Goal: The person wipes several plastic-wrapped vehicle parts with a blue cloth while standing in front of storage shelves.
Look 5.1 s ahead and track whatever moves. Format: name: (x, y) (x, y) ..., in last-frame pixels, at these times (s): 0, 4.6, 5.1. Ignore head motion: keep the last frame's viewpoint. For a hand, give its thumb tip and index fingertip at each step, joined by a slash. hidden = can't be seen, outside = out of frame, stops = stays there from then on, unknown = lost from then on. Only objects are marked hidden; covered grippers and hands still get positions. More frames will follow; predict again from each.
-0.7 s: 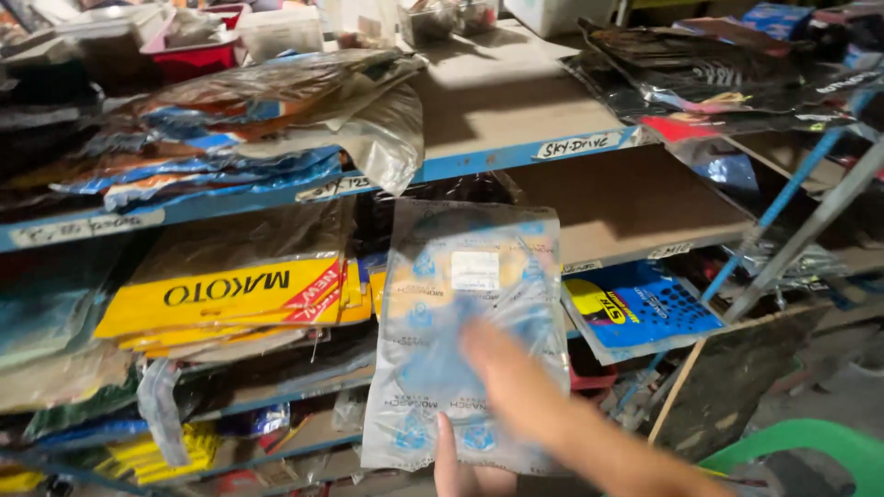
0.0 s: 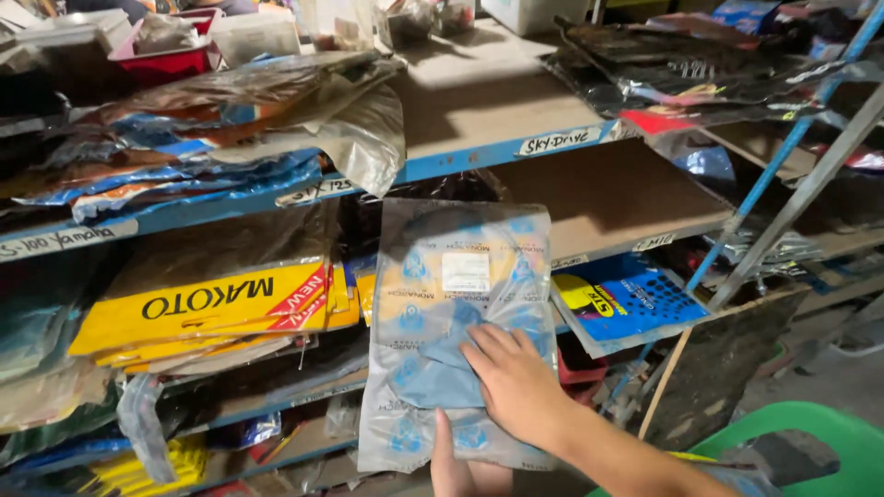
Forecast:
translucent Monarch cable packet with blue logos: (460, 335) hidden (454, 375)
blue cloth: (446, 362) (443, 321) (447, 420)
right hand: (487, 374)/(466, 342) (460, 324)/(444, 296) (484, 413)/(448, 382)

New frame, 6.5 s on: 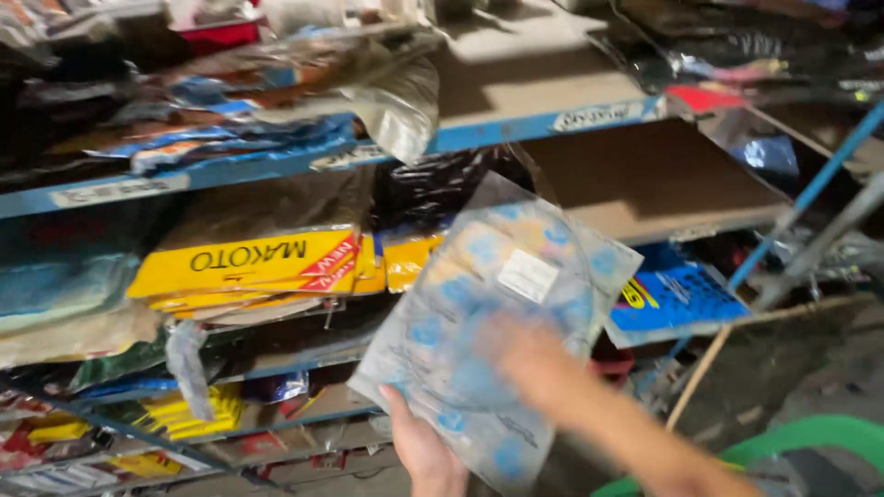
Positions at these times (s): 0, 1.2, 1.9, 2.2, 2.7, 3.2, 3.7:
translucent Monarch cable packet with blue logos: (495, 329) (476, 342) (465, 352) (651, 251) (502, 347) (480, 345) (497, 348)
blue cloth: (495, 356) (590, 300) (574, 366) (655, 405) (578, 448) (488, 411) (507, 324)
left hand: (394, 399)/(419, 363) (418, 408)/(445, 381) (434, 416)/(458, 398) (462, 438)/(436, 398) (439, 422)/(438, 406) (373, 438)/(395, 403) (429, 432)/(425, 396)
right hand: (518, 366)/(475, 338) (580, 340)/(568, 301) (571, 397)/(556, 361) (666, 375)/(653, 374) (598, 382)/(572, 382) (509, 419)/(492, 393) (478, 348)/(476, 302)

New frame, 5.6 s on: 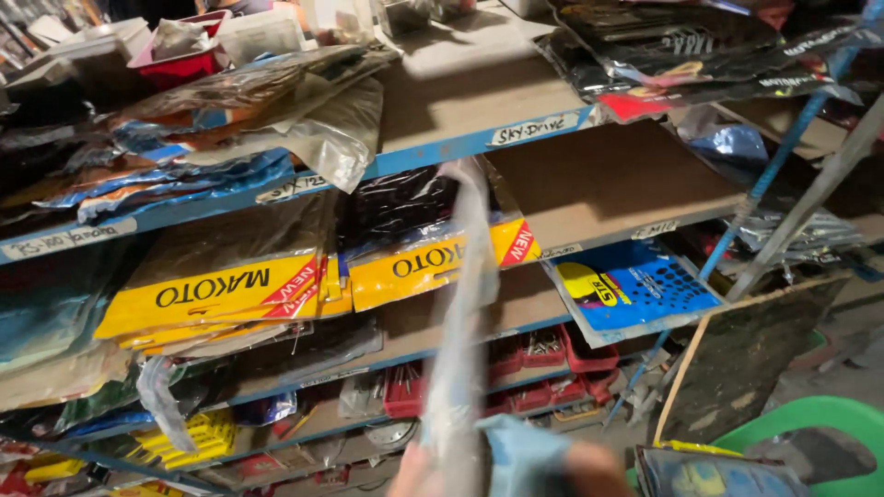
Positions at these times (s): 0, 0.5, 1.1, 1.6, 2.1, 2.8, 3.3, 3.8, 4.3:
translucent Monarch cable packet with blue logos: (460, 331) (510, 317) (521, 314) (486, 308) (496, 323) (512, 317) (498, 291) (481, 292) (490, 312)
blue cloth: (525, 456) (581, 460) (593, 461) (551, 331) (515, 273) (497, 293) (474, 274) (477, 271) (455, 371)

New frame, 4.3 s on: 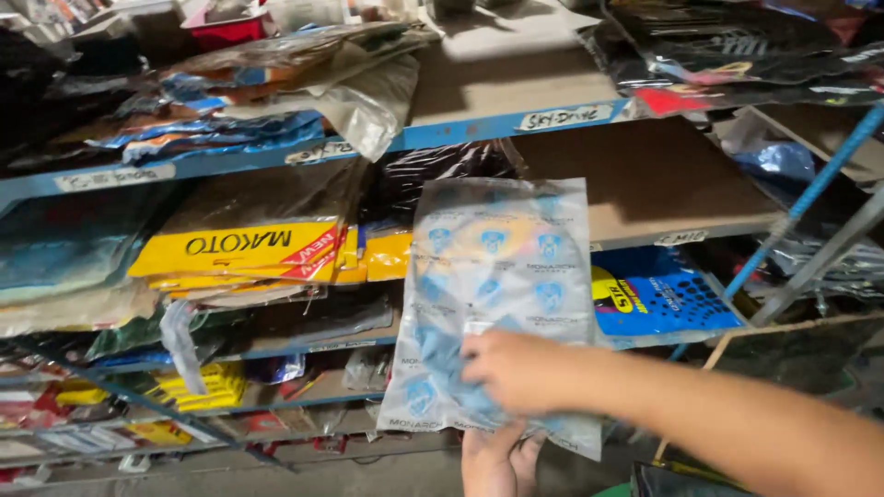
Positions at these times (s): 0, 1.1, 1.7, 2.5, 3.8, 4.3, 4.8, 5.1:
translucent Monarch cable packet with blue logos: (497, 312) (496, 315) (483, 309) (501, 310) (501, 297) (507, 310) (476, 304) (475, 296)
blue cloth: (459, 370) (468, 392) (455, 392) (450, 306) (406, 414) (430, 292) (462, 286) (447, 286)
left hand: (513, 422)/(503, 401) (521, 431)/(500, 397) (509, 415)/(489, 386) (516, 410)/(502, 390) (513, 406)/(503, 390) (508, 401)/(497, 385) (479, 396)/(471, 380) (466, 387)/(472, 379)
right hand: (499, 382)/(472, 390) (495, 394)/(475, 396) (481, 414)/(476, 410) (475, 317)/(466, 317) (432, 411)/(412, 416) (447, 313)/(442, 313) (490, 301)/(470, 291) (480, 303)/(461, 301)

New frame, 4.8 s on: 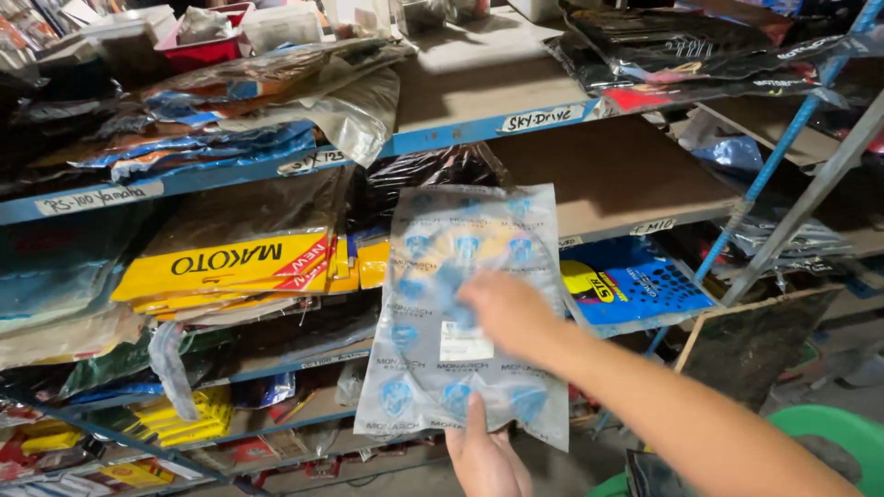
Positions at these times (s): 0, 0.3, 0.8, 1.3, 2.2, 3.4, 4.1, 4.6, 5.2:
translucent Monarch cable packet with blue logos: (467, 312) (466, 304) (450, 288) (459, 289) (471, 297) (471, 296) (472, 302) (482, 303) (490, 305)
blue cloth: (453, 294) (438, 294) (449, 266) (476, 248) (497, 311) (520, 246) (526, 226) (468, 251) (405, 298)
left hand: (473, 405)/(464, 389) (460, 396)/(465, 387) (463, 383)/(445, 357) (470, 388)/(463, 380) (481, 392)/(468, 357) (474, 392)/(453, 362) (478, 401)/(464, 367) (488, 402)/(480, 377) (497, 404)/(484, 378)
right hand: (482, 308)/(461, 299) (471, 311)/(452, 310) (476, 274)/(461, 273) (498, 256)/(483, 256) (530, 324)/(514, 317) (538, 264)/(525, 254) (530, 266)/(523, 248) (481, 271)/(468, 256) (431, 342)/(400, 311)

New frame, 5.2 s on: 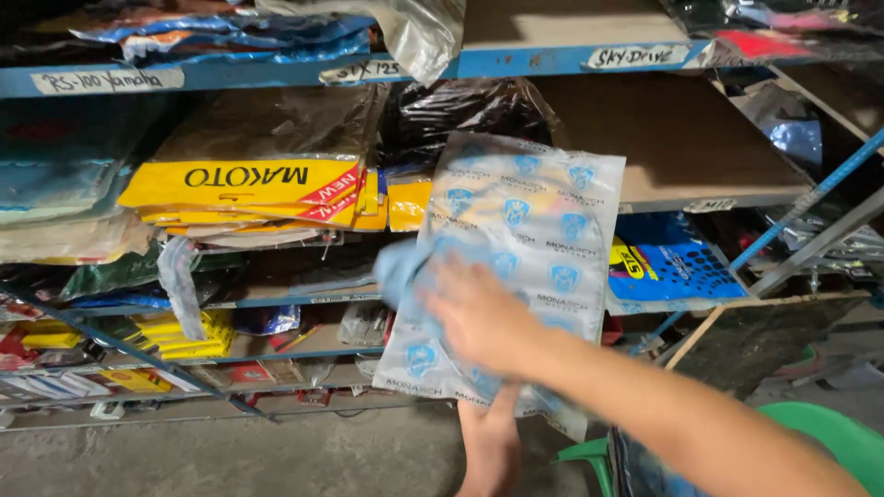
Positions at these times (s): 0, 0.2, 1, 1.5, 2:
translucent Monarch cable packet with blue logos: (508, 280) (504, 274) (495, 327) (473, 336) (475, 354)
blue cloth: (421, 273) (407, 323) (489, 203) (496, 200) (479, 253)
left hand: (516, 382)/(500, 354) (503, 386)/(493, 355) (543, 442)/(535, 425) (533, 438)/(518, 417) (538, 438)/(530, 417)
right hand: (448, 319)/(416, 287) (438, 358)/(409, 344) (499, 252)/(496, 208) (492, 244)/(495, 207) (488, 266)/(486, 239)

